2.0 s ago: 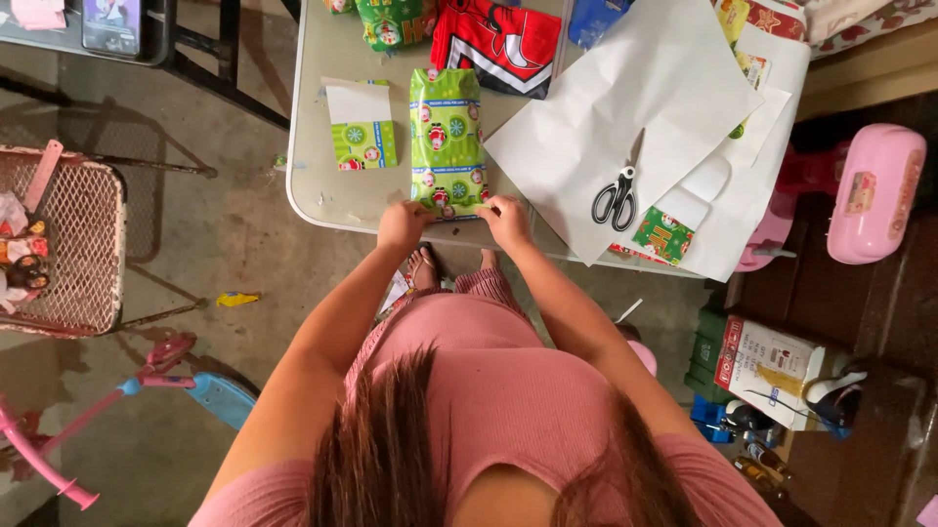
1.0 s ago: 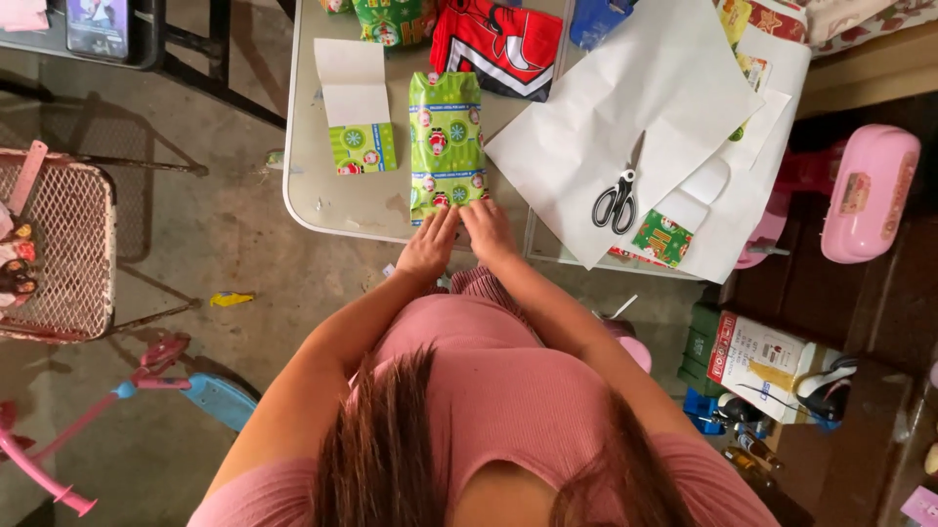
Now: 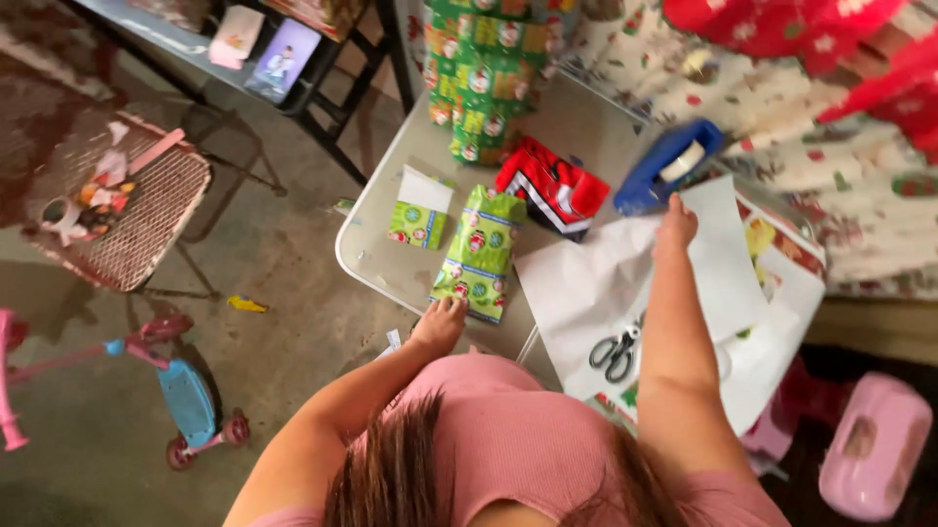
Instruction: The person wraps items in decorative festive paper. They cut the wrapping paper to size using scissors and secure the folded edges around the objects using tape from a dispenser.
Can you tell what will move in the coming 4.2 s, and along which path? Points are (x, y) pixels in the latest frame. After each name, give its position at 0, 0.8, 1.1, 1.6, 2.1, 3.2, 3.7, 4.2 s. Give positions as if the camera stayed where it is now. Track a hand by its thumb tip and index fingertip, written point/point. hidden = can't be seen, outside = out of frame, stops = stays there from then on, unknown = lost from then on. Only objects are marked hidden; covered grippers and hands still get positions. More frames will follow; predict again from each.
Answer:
light green wrapped gift: (479, 255) (481, 249) (479, 249) (479, 250) (477, 245) (475, 243) (481, 245) (484, 232)
left hand: (466, 319)/(471, 297) (468, 322)/(472, 297) (468, 324)/(471, 298) (466, 320)/(470, 297) (467, 307)/(467, 294) (467, 306)/(466, 297) (471, 297)/(473, 295) (456, 245)/(468, 279)
right hand: (672, 187)/(683, 206) (637, 232)/(633, 238) (624, 222)/(615, 225) (613, 206)/(605, 206) (637, 216)/(633, 222) (598, 201)/(594, 203) (538, 264)/(542, 266) (465, 299)/(470, 298)

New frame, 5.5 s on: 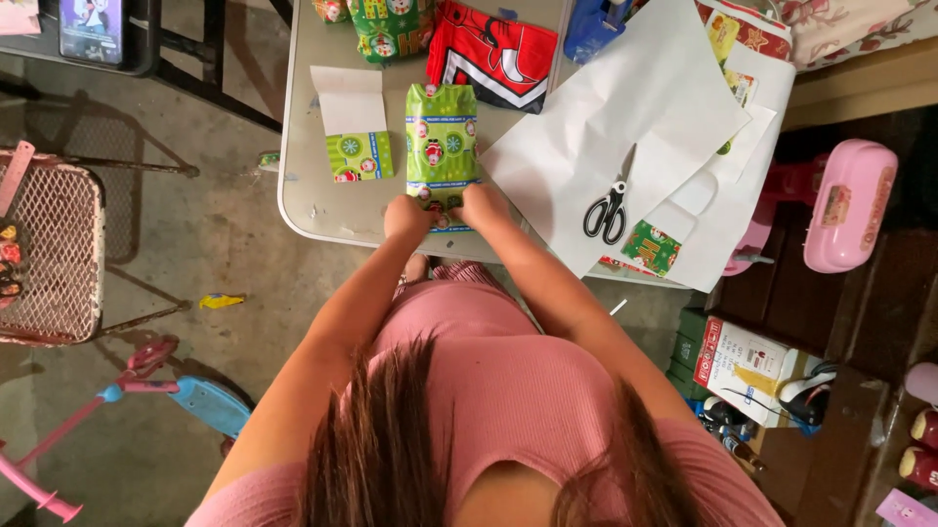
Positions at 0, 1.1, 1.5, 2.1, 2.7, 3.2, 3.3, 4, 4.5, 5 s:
light green wrapped gift: (441, 154) (448, 141) (472, 71) outside outside outside outside outside outside hidden
black-handled scissors: (611, 202) (611, 202) (611, 202) (611, 193) (627, 208) (688, 226) stops
large green wrapping paper sheet with white back: (616, 135) (616, 135) (616, 135) (616, 135) (618, 135) (630, 124) (608, 104) (474, 107) (420, 161) (419, 175)
left hand: (442, 216)/(419, 214) (446, 212)/(452, 207) outside outside (547, 154)/(519, 126) (568, 166)/(559, 148) (581, 184)/(583, 182) (449, 216)/(448, 212) (414, 249)/(418, 252) (417, 253)/(420, 251)
right hand: (443, 211)/(468, 211) (480, 205)/(485, 210) (562, 175)/(562, 189) (644, 204)/(647, 208) (657, 188)/(679, 182) (649, 171)/(641, 187) (626, 160)/(614, 173) (470, 241)/(461, 243) (536, 239)/(524, 240) (556, 253)/(543, 238)

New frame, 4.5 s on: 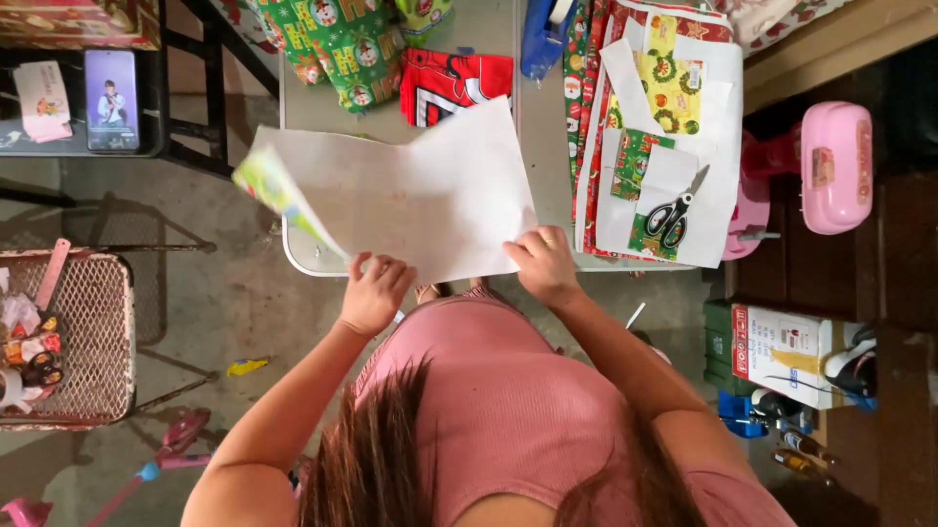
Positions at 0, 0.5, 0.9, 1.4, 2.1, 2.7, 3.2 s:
left hand: (403, 273)/(408, 276) (413, 283)/(415, 280) (363, 263)/(352, 263) (421, 231)/(407, 224) (428, 226)/(415, 226) (433, 225)/(425, 208) (515, 245)/(519, 222)
right hand: (517, 246)/(507, 249) (545, 260)/(529, 248) (534, 244)/(544, 245) (533, 237)/(545, 239) (538, 235)/(549, 243) (540, 235)/(531, 217) (525, 225)/(533, 218)

